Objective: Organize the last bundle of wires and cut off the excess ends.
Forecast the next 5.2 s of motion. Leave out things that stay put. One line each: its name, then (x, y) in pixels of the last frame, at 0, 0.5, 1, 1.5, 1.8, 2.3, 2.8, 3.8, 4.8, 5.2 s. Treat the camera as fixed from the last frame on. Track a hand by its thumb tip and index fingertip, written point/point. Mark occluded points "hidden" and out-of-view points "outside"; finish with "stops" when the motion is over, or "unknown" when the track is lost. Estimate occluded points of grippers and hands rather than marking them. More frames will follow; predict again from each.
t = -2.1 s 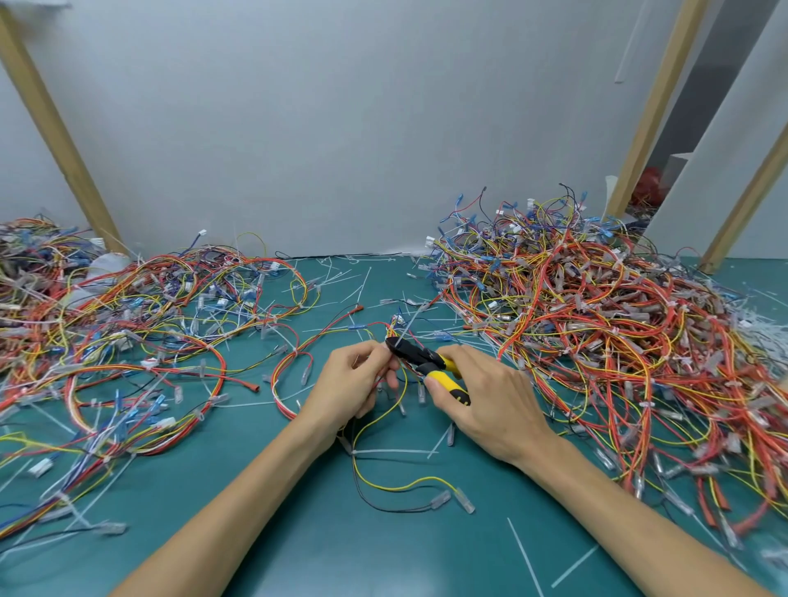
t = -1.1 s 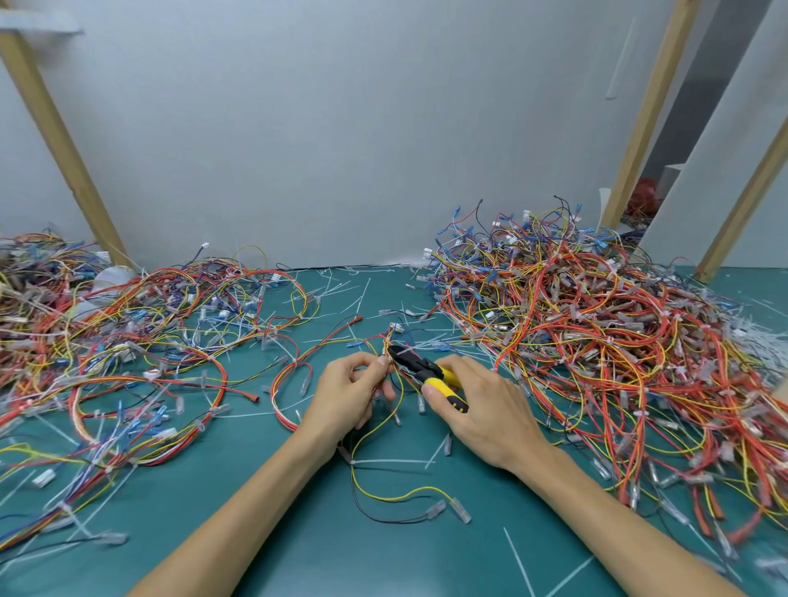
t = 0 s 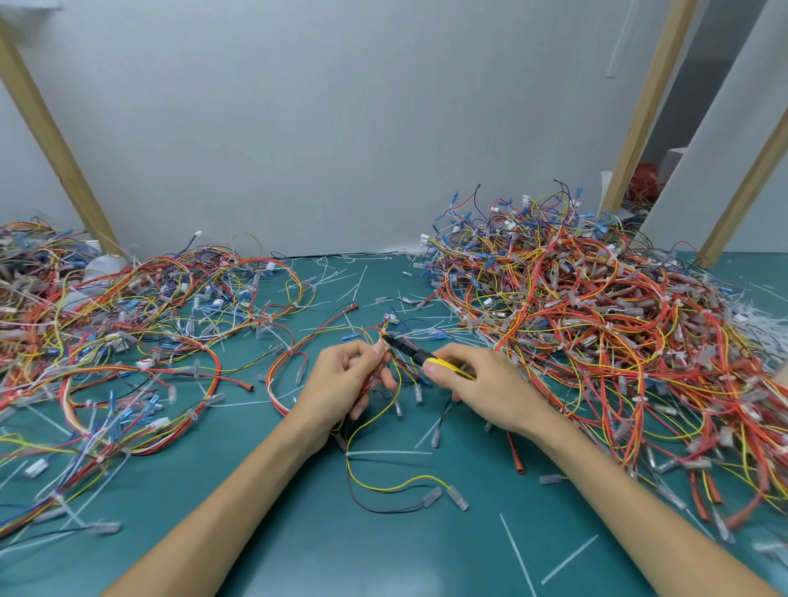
yellow and black cutting pliers: (426, 358) (440, 370) (439, 372) (428, 357) (433, 363) (433, 360) (452, 352) (462, 327) (453, 341) (460, 337)
red, yellow and black wire bundle: (364, 384) (367, 385) (368, 388) (368, 385) (364, 388) (366, 387) (369, 386) (366, 374) (374, 368) (373, 366)
left hand: (381, 341)/(386, 367) (384, 348)/(394, 362) (389, 351)/(392, 365) (386, 352)/(391, 364) (388, 350)/(393, 364) (388, 351)/(393, 364) (386, 350)/(393, 362) (394, 361)/(386, 349) (375, 371)/(373, 374) (370, 372)/(369, 373)
right hand: (423, 365)/(428, 373) (436, 352)/(440, 393) (438, 356)/(435, 389) (426, 362)/(433, 367) (432, 355)/(455, 393) (431, 356)/(459, 386) (450, 335)/(443, 369) (457, 333)/(451, 325) (455, 329)/(433, 341) (464, 324)/(438, 336)

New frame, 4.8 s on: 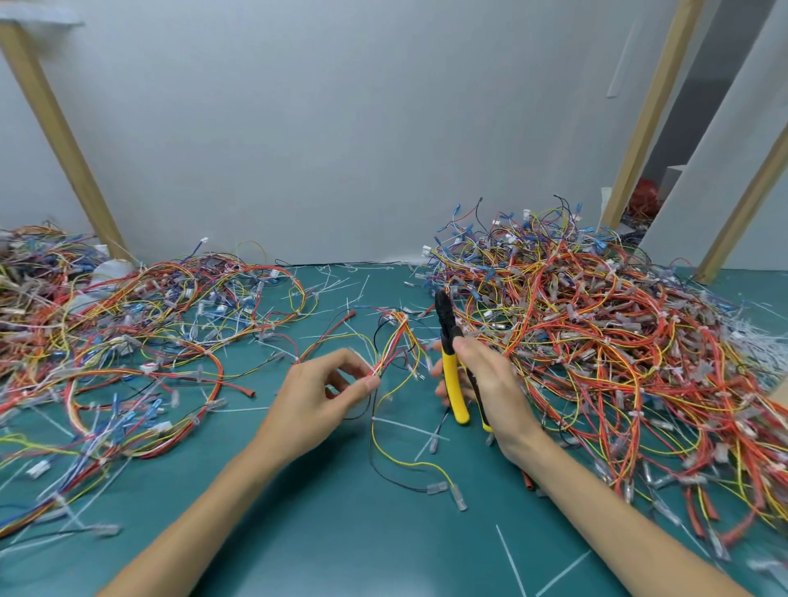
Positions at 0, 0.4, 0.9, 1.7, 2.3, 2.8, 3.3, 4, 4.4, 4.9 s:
yellow and black cutting pliers: (453, 352) (460, 348) (460, 348) (461, 350) (450, 366) (444, 375) (454, 371) (453, 345) (431, 374) (412, 382)
red, yellow and black wire bundle: (374, 377) (373, 375) (377, 382) (380, 389) (385, 388) (381, 394) (376, 393) (381, 385) (358, 370) (356, 377)
left hand: (376, 380)/(373, 383) (371, 381)/(369, 382) (376, 390)/(376, 390) (385, 394)/(381, 404) (381, 397)/(379, 395) (364, 421)/(363, 419) (381, 399)/(377, 402) (381, 377)/(379, 403) (367, 366)/(356, 382) (362, 378)/(357, 389)
right hand: (455, 340)/(433, 352) (464, 335)/(438, 347) (465, 332)/(440, 347) (465, 333)/(439, 347) (447, 347)/(430, 371) (443, 355)/(427, 382) (450, 351)/(437, 380) (441, 353)/(451, 344) (430, 392)/(432, 353) (408, 399)/(415, 368)

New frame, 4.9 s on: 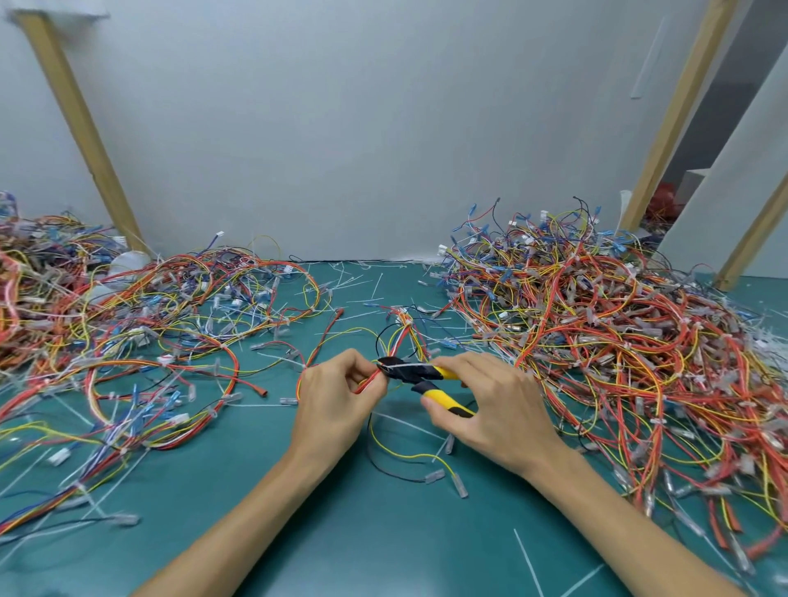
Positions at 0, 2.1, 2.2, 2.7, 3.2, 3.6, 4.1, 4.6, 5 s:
yellow and black cutting pliers: (430, 382) (446, 369) (447, 367) (452, 374) (452, 375) (489, 341) (513, 328) (495, 335) (493, 339)
red, yellow and black wire bundle: (373, 375) (381, 370) (391, 368) (405, 378) (408, 378) (408, 371) (419, 320) (392, 378) (410, 372)
left hand: (379, 377)/(374, 388) (365, 347)/(372, 349) (404, 363)/(406, 363) (411, 369)/(414, 391) (410, 371)/(416, 391) (410, 370)/(417, 380) (416, 320)/(419, 305) (406, 395)/(378, 406) (405, 391)/(412, 387)
right hand: (426, 399)/(433, 367) (439, 377)/(445, 362) (439, 379)/(448, 366) (440, 385)/(466, 379) (442, 386)/(468, 385) (474, 341)/(491, 365) (514, 358)/(534, 309) (490, 360)/(506, 318) (484, 360)/(499, 320)

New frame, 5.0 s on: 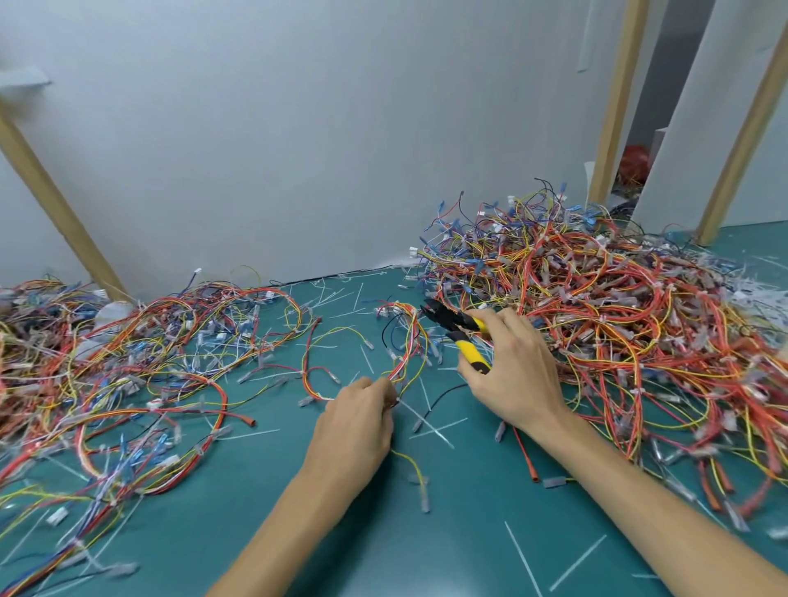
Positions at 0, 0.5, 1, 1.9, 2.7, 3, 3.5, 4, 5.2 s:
yellow and black cutting pliers: (465, 334) (470, 329) (486, 336) (436, 363) (422, 380) (411, 381) (411, 380) (415, 381) (408, 385)
red, yellow and black wire bundle: (388, 379) (395, 376) (389, 370) (372, 389) (369, 383) (364, 383) (364, 385) (371, 381) (364, 375)
left hand: (384, 399)/(392, 393) (397, 387)/(403, 376) (397, 385)/(402, 386) (365, 383)/(362, 401) (366, 372)/(372, 379) (360, 359)/(362, 371) (364, 367)/(368, 373) (370, 368)/(374, 378) (370, 369)/(373, 379)
right hand: (459, 356)/(469, 314) (455, 341)/(468, 338) (465, 339)/(468, 355) (442, 395)/(443, 348) (425, 398)/(414, 368) (403, 390)/(432, 413) (403, 394)/(402, 378) (408, 388)/(420, 400) (401, 394)/(418, 401)

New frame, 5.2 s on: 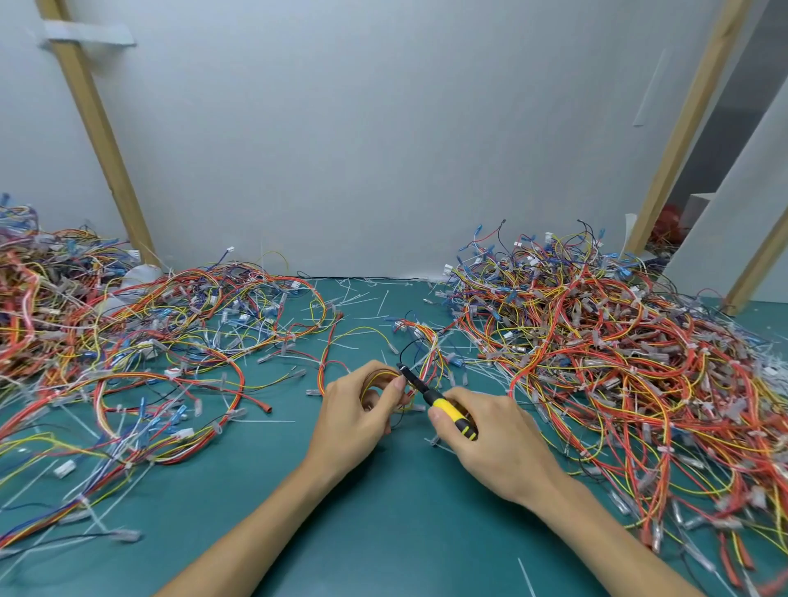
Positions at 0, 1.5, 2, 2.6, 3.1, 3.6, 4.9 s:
yellow and black cutting pliers: (438, 401) (444, 403) (490, 357) (460, 381) (519, 359) (535, 336) (444, 312)
red, yellow and black wire bundle: (394, 384) (398, 387) (400, 408) (398, 413) (487, 437) (512, 438) (463, 435)
left hand: (401, 379)/(402, 390) (402, 380)/(407, 389) (459, 482)/(494, 441) (324, 409)/(348, 377) (478, 438)/(465, 453) (491, 457)/(488, 459) (446, 452)/(443, 448)
right hand: (433, 410)/(444, 419) (440, 411)/(451, 421) (476, 367)/(485, 363) (450, 393)/(452, 381) (524, 345)/(490, 356) (538, 303)/(507, 325) (466, 337)/(443, 310)

